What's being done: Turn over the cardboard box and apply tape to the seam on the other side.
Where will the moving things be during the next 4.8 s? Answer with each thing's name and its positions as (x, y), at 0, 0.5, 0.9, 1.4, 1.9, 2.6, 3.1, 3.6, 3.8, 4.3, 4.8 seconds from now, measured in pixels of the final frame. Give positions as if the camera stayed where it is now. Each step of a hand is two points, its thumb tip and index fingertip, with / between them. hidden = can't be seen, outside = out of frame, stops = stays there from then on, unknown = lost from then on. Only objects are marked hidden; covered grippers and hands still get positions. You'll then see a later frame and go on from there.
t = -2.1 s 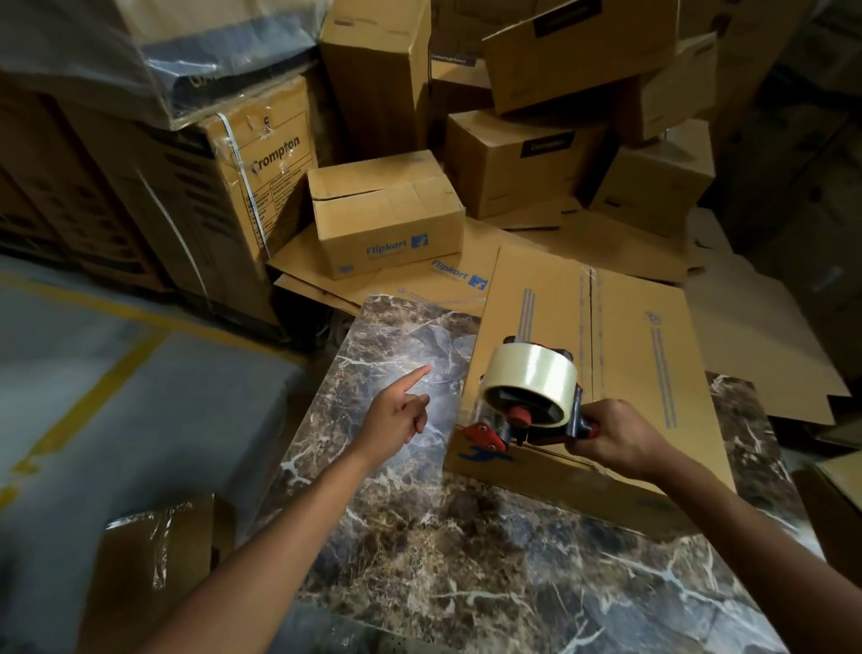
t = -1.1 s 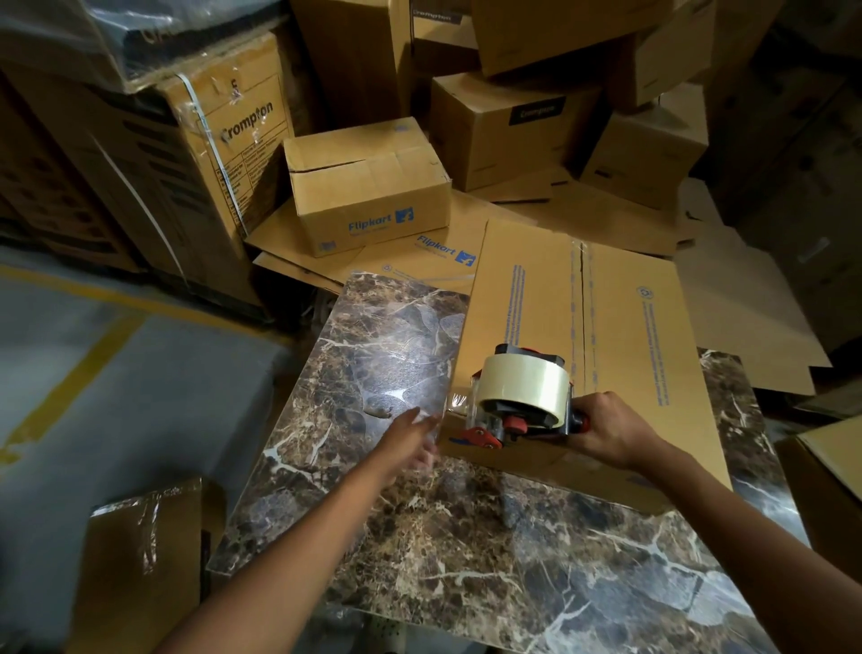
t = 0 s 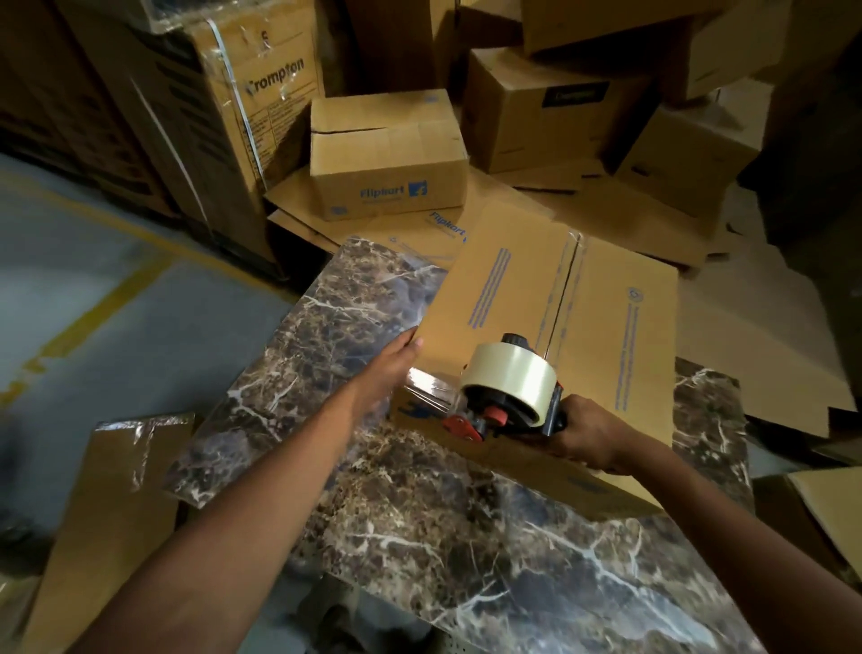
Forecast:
brown cardboard box with blue print: (550, 344) (571, 362) (582, 363) (583, 363) (596, 372) (597, 374) (597, 368) (599, 371) (597, 369) (602, 375) (591, 366)
red and black tape dispenser: (506, 398) (501, 392) (535, 405) (543, 415) (585, 431) (648, 461) (697, 483) (696, 488) (731, 510) (748, 528) (729, 519)
left hand: (423, 342)/(425, 332) (438, 431)/(451, 386) (443, 417)/(457, 379) (469, 453)/(497, 407) (540, 473)/(551, 406) (590, 496)/(601, 432) (595, 488)/(595, 427) (656, 514)/(640, 449) (617, 491)/(642, 448) (715, 493)/(724, 475) (683, 488)/(684, 482)
right hand: (520, 438)/(538, 441) (526, 445)/(534, 439) (577, 462)/(595, 466) (577, 463)/(607, 474) (639, 490)/(644, 488) (694, 517)/(689, 498) (742, 540)/(737, 512) (750, 542)/(758, 529) (795, 567)/(807, 558) (821, 584)/(853, 590) (815, 571)/(850, 582)

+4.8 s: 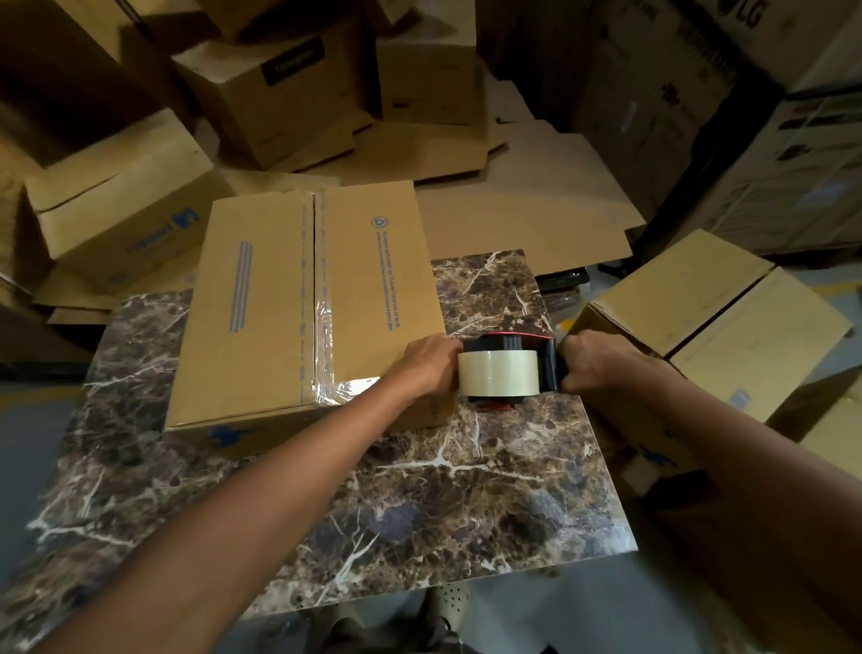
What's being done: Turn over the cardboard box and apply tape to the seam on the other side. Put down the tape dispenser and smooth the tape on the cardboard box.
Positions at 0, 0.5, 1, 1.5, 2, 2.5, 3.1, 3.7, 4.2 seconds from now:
brown cardboard box with blue print: (312, 313) (315, 312) (319, 310) (330, 309) (331, 306) (331, 301) (328, 300) (322, 311) (305, 314)
red and black tape dispenser: (505, 371) (505, 366) (536, 385) (540, 415) (535, 408) stops
left hand: (457, 368)/(460, 362) (457, 369)/(456, 363) (481, 365)/(470, 383) (479, 366)/(473, 382) (477, 366)/(473, 375) (456, 321)/(452, 299) (438, 337)/(446, 313) (437, 341)/(445, 321) (402, 395)/(411, 347)
right hand: (560, 376)/(574, 370) (544, 389)/(562, 382) (523, 436)/(528, 437) (529, 407)/(560, 436) (466, 376)/(466, 380) (456, 377)/(456, 380) (479, 323)/(460, 317) (466, 370)/(452, 357) (478, 347)/(452, 337)

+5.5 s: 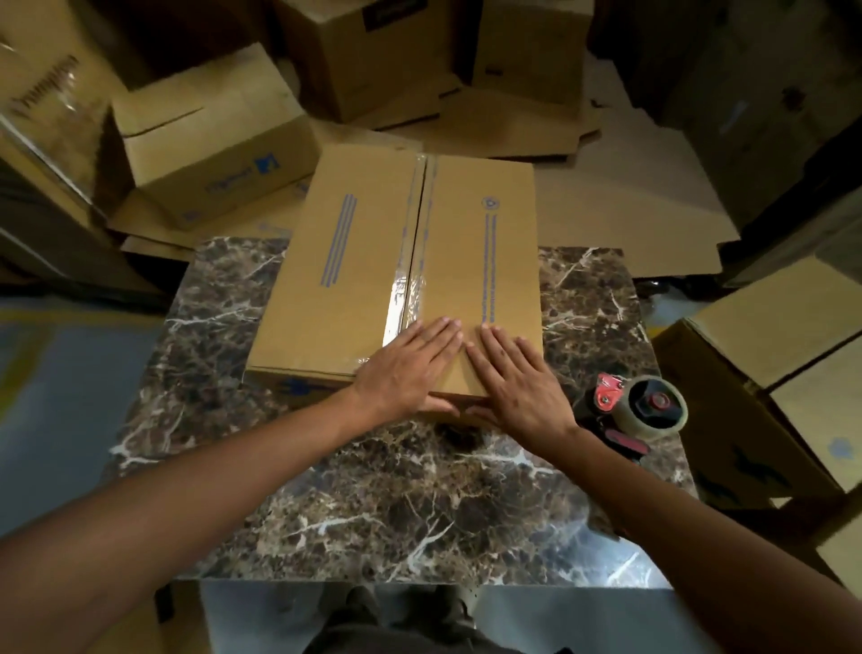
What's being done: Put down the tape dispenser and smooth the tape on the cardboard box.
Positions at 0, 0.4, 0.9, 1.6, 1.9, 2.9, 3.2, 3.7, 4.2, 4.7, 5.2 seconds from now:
left hand: (458, 409)/(456, 327) (413, 380)/(419, 314) (412, 390)/(404, 319) (361, 373)/(373, 312) (360, 381)/(358, 324) (306, 331)/(311, 317) (249, 308)/(269, 302) (262, 325)/(264, 302) (342, 338)/(343, 314) (369, 349)/(364, 319) (496, 355)/(490, 315)
right hand: (464, 408)/(478, 341) (425, 374)/(431, 326) (421, 389)/(431, 339) (373, 364)/(389, 340) (370, 379)/(396, 339) (325, 371)/(357, 326) (320, 375)/(353, 319) (323, 376)/(327, 323) (350, 336)/(363, 310) (415, 357)/(455, 325) (521, 347)/(547, 342)

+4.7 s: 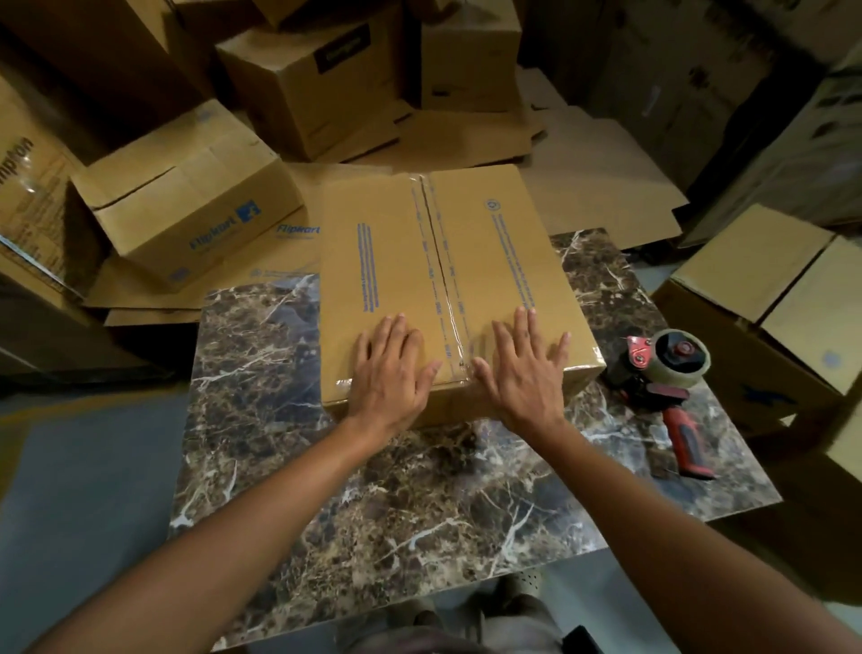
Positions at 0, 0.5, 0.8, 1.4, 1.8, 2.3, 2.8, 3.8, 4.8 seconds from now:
brown cardboard box with blue print: (447, 290) (445, 292) (445, 287) (455, 295) (458, 294) (435, 333) (393, 360) (415, 334) (394, 311)
left hand: (436, 356)/(416, 331) (548, 337)/(528, 303) (546, 332)/(526, 313) (386, 352)/(376, 346) (393, 332)/(359, 317) (386, 314)/(361, 286) (338, 353)/(324, 355) (286, 379)/(261, 352) (401, 419)/(390, 346)
right hand: (477, 354)/(501, 318) (566, 325)/(584, 317) (589, 328)/(593, 325) (451, 356)/(447, 332) (453, 355)/(446, 334) (439, 362)/(447, 338) (387, 363)/(412, 322) (383, 339)/(403, 303) (446, 342)/(462, 310)

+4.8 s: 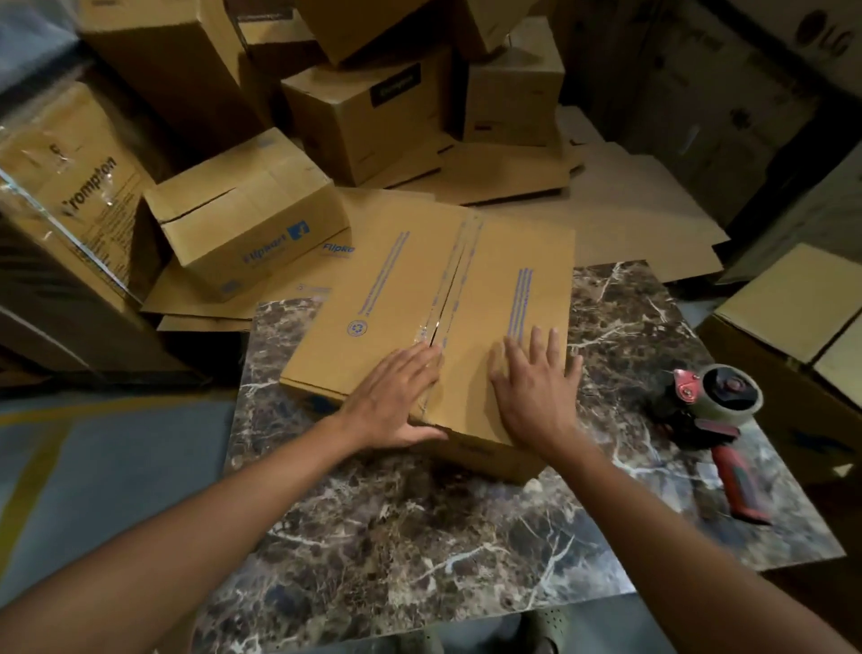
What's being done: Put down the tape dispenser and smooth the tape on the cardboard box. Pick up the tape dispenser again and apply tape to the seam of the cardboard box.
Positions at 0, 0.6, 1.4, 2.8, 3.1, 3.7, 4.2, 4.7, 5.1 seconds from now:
brown cardboard box with blue print: (442, 330) (479, 328) (481, 323) (499, 321) stops
red and black tape dispenser: (717, 415) (717, 415) (711, 419) (447, 378) (430, 376) (431, 384) (428, 393) stops
left hand: (450, 436)/(440, 364) (625, 381)/(593, 341) (677, 382)/(635, 342) (400, 396)/(425, 398) (383, 418)/(398, 419) (352, 405)/(358, 382) (350, 410)/(343, 376) (373, 420)/(365, 389) (355, 403)/(338, 396)
right hand: (497, 363)/(512, 333) (679, 410)/(688, 397) (695, 463)/(691, 462) (485, 431)/(511, 427) (456, 433)/(480, 422) (457, 419)/(488, 411) (451, 421)/(482, 411) (447, 421)/(479, 410) (456, 420)/(478, 410)

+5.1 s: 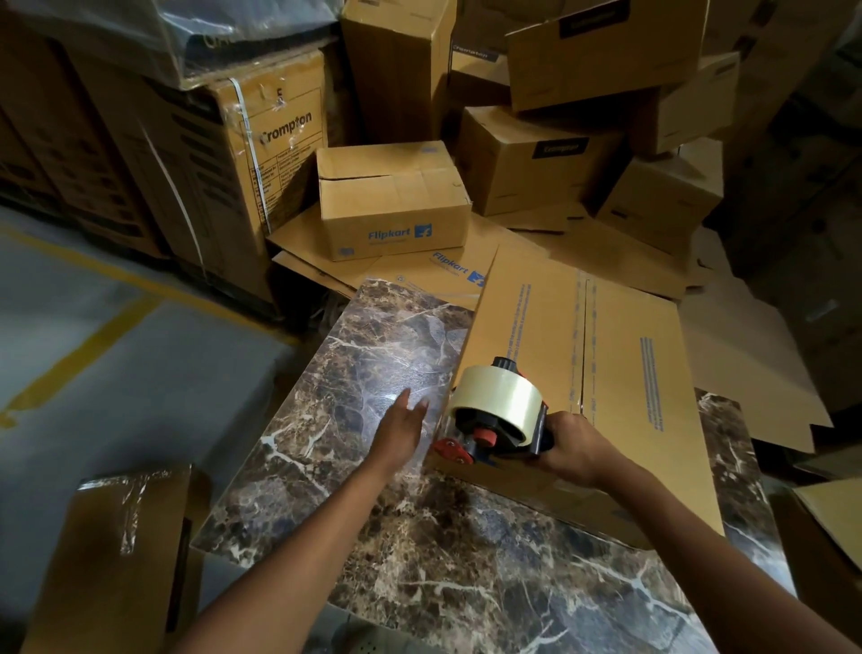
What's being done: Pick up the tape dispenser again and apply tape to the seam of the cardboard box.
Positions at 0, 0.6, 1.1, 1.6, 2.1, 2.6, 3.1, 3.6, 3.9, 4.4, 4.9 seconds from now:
brown cardboard box with blue print: (579, 384) (576, 384) (581, 388) (591, 395) (604, 401) (600, 398) (601, 402) (605, 401) stops
red and black tape dispenser: (494, 419) (491, 421) (544, 434) (536, 425) (591, 442) (590, 442) (615, 450) (632, 454) (650, 461) (679, 471) (724, 497)
left hand: (429, 395)/(412, 382) (464, 372)/(455, 376) (467, 376)/(460, 360) (473, 462)/(483, 414) (479, 466)/(488, 413) (503, 485)/(519, 433) (512, 478)/(521, 430) (562, 491)/(566, 425) (555, 487)/(559, 425) (621, 515)/(616, 452) (620, 508)/(621, 453)
right hand: (516, 454)/(539, 455) (515, 452)/(545, 450) (562, 463)/(601, 463) (559, 465)/(574, 462) (617, 485)/(637, 484) (617, 485)/(634, 481) (635, 494)/(667, 495) (657, 498)/(674, 495) (676, 505)/(694, 498) (711, 518)/(722, 509) (772, 531)/(778, 521)

